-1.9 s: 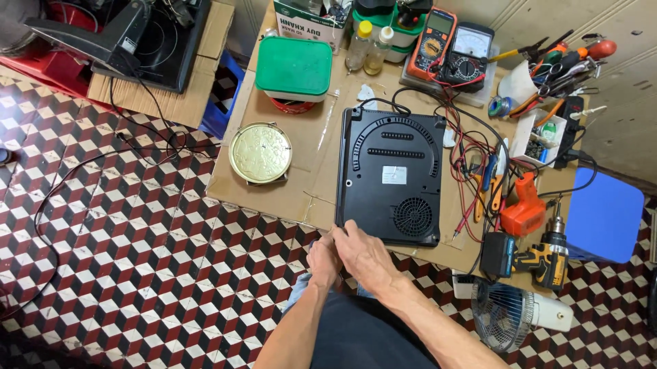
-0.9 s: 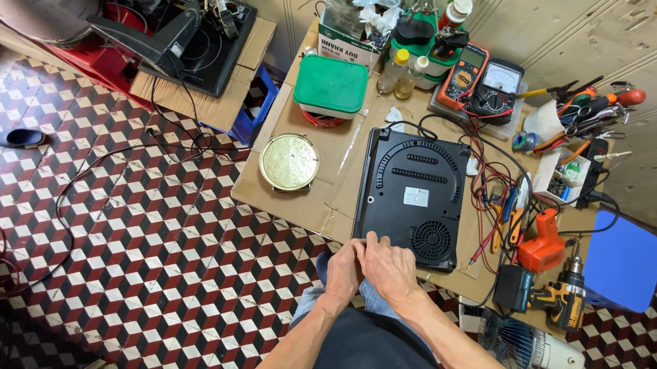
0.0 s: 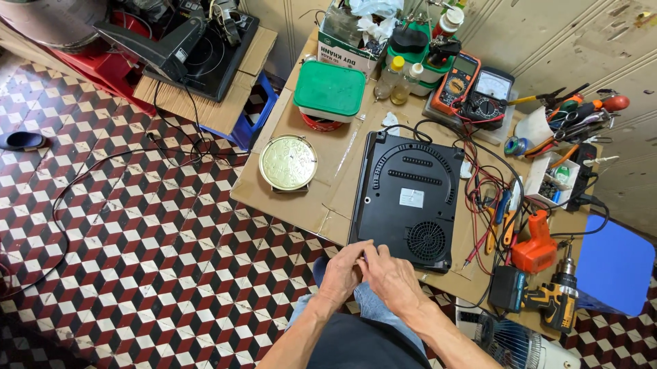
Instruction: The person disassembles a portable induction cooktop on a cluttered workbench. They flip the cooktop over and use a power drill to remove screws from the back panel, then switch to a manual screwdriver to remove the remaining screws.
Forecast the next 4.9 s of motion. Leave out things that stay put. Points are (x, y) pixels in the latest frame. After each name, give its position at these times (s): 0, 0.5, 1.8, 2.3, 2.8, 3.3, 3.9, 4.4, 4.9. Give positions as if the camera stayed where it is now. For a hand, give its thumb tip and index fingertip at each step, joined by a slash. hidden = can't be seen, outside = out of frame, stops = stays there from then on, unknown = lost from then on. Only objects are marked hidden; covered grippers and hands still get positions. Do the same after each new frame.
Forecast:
purple-handled screwdriver: (362, 256) (368, 253) (366, 251) (380, 233) (376, 211) (367, 213) (373, 218) (414, 235) (430, 258)
left hand: (364, 265)/(370, 242) (360, 265)/(368, 246) (362, 265)/(364, 242) (310, 185)/(307, 179) (303, 161)/(297, 151) (308, 155)/(301, 148) (306, 148)/(303, 147) (352, 187)/(357, 185) (399, 192)/(404, 192)
right hand: (360, 262)/(369, 251) (363, 260)/(380, 253) (364, 257)/(378, 255) (381, 238)/(391, 231) (396, 223)/(385, 220) (384, 220)/(375, 220) (391, 229)/(382, 225) (435, 256)/(422, 243) (452, 284)/(438, 267)

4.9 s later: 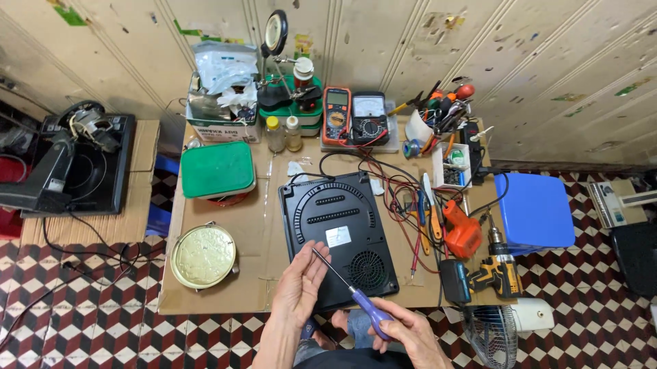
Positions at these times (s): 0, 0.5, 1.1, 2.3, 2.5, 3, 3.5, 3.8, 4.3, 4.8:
purple-handled screwdriver: (360, 298) (380, 270) (345, 247) (296, 201) (293, 197) (291, 188) (287, 183) stops
small metal screw: hidden (322, 242) (299, 225) (302, 210) (300, 206) hidden hidden hidden hidden hidden
left hand: (305, 250)/(315, 242) (315, 234)/(321, 238) (293, 219)/(300, 223) (296, 214)/(301, 212) (297, 213)/(300, 211) (299, 211)/(304, 208) (299, 221)/(301, 207) (291, 233)/(282, 212) (299, 197)/(288, 185) (296, 203)/(294, 191)
right hand: (385, 320)/(372, 302) (405, 287)/(391, 272) (364, 262)/(359, 248) (302, 221)/(302, 204) (298, 216)/(299, 199) (293, 197)/(293, 184) (288, 191)/(289, 179) (292, 194)/(292, 181) (280, 182)/(301, 186) (282, 190)/(296, 182)

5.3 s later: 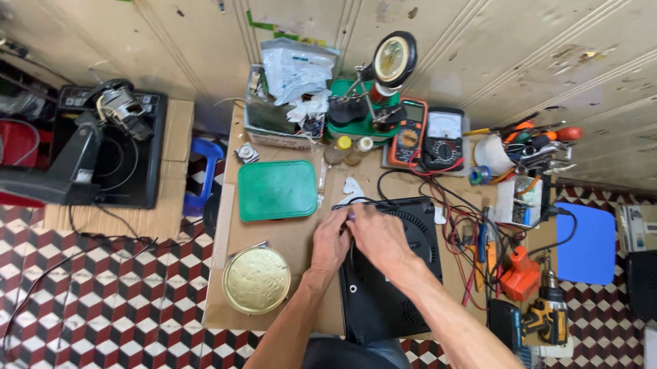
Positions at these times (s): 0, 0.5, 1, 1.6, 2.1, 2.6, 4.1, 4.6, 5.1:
purple-handled screwdriver: (352, 215) (357, 215) (355, 214) (351, 210) (349, 212) (342, 216) (356, 208) (445, 291) (497, 293)
small metal screw: hidden hidden hidden hidden hidden hidden hidden (378, 258) (435, 266)
left hand: (349, 225)/(349, 212) (348, 235)/(338, 211) (236, 276)/(222, 272) (234, 262)/(227, 261) (235, 266)/(227, 258) (227, 280)/(221, 268) (236, 267)/(231, 266) (370, 260)/(372, 253) (429, 271)/(428, 260)
right hand: (349, 223)/(360, 214) (350, 216)/(370, 216) (348, 217)/(371, 219) (342, 217)/(363, 212) (342, 217)/(358, 211) (342, 223)/(350, 213) (351, 211)/(365, 206) (480, 304)/(471, 296) (543, 306)/(523, 296)

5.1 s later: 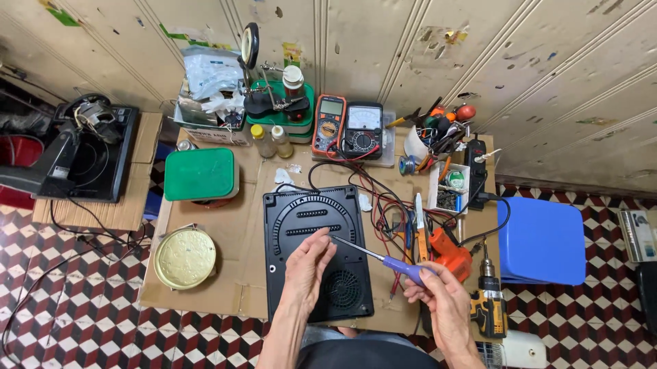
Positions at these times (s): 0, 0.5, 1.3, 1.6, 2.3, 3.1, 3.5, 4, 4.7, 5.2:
purple-handled screwdriver: (391, 262) (399, 277) (403, 243) (390, 215) (381, 201) (361, 183) stops
small metal screw: (331, 236) (337, 256) (360, 217) (359, 204) (357, 206) hidden hidden hidden hidden hidden
left hand: (321, 239)/(327, 231) (328, 256)/(337, 257) (356, 214)/(365, 216) (357, 205)/(365, 202) (356, 208)/(364, 205) (354, 209)/(361, 205) (363, 197)/(353, 188) (358, 198)/(352, 185) stops
right hand: (429, 272)/(419, 266) (438, 282)/(426, 275) (417, 273)/(422, 252) (399, 242)/(403, 219) (389, 222)/(389, 204) (359, 187)/(362, 178) (346, 185)/(359, 180) (351, 189)/(366, 181) (352, 194)/(362, 182) (353, 192)/(356, 182)

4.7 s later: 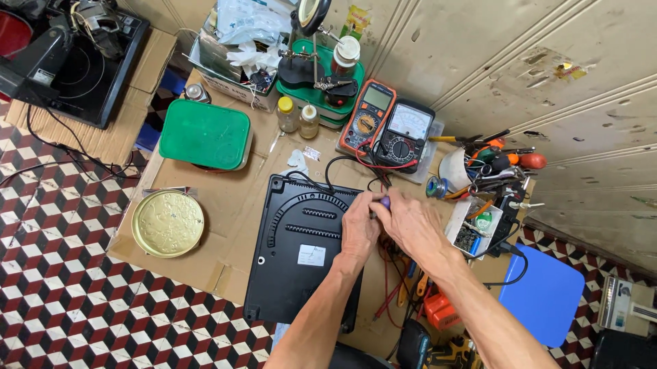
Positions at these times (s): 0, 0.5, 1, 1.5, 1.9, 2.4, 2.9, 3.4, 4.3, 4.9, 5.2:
purple-handled screwdriver: (385, 202) (387, 199) (389, 196) (391, 196) (387, 198) (392, 191) (391, 192) (383, 187) (282, 281) (256, 294) (254, 294)
left hand: (379, 212)/(378, 194) (379, 216)/(384, 194) (379, 213)/(381, 191) (372, 264)/(369, 245) (332, 288)/(305, 258) (332, 290)/(307, 261) (320, 288)/(309, 258) (316, 292)/(305, 257) (170, 225)/(164, 212) (181, 215)/(177, 214) (193, 222)/(189, 211)
right hand: (379, 207)/(393, 196) (381, 208)/(388, 196) (383, 200)/(397, 194) (378, 197)/(401, 198) (385, 203)/(397, 197) (382, 193)/(404, 196) (388, 199)/(396, 187) (375, 192)/(394, 185) (284, 293)/(305, 282) (261, 314)/(280, 302) (259, 314)/(278, 304)

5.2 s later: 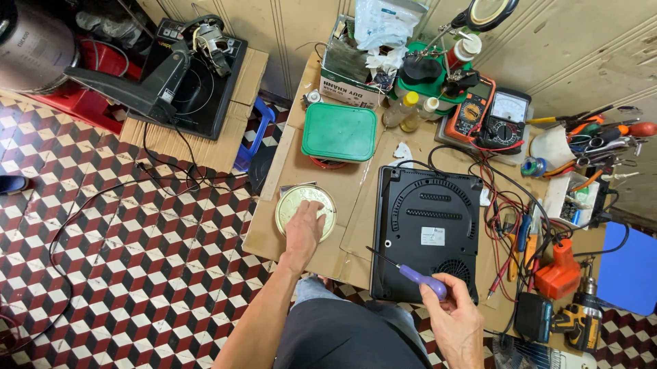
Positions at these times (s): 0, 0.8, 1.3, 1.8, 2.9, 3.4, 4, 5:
purple-handled screwdriver: (409, 273) (405, 278) (414, 285) (422, 304) (478, 330) (529, 347) (558, 306) (548, 279)
small metal screw: hidden hidden hidden (370, 256) (425, 283) (477, 290) (487, 268) hidden
left hand: (323, 216)/(319, 206) (331, 213)/(329, 208) (342, 241)/(342, 236) (363, 257)/(367, 259) (424, 274)/(423, 280) (477, 284)/(478, 289) (484, 272)/(487, 271) (483, 269)/(488, 268)
right hand: (423, 288)/(433, 279) (419, 293)/(430, 284) (438, 307)/(445, 296) (448, 330)/(451, 320) (502, 366)/(500, 351) outside/(542, 366) (556, 333)/(565, 318) (547, 291)/(551, 273)

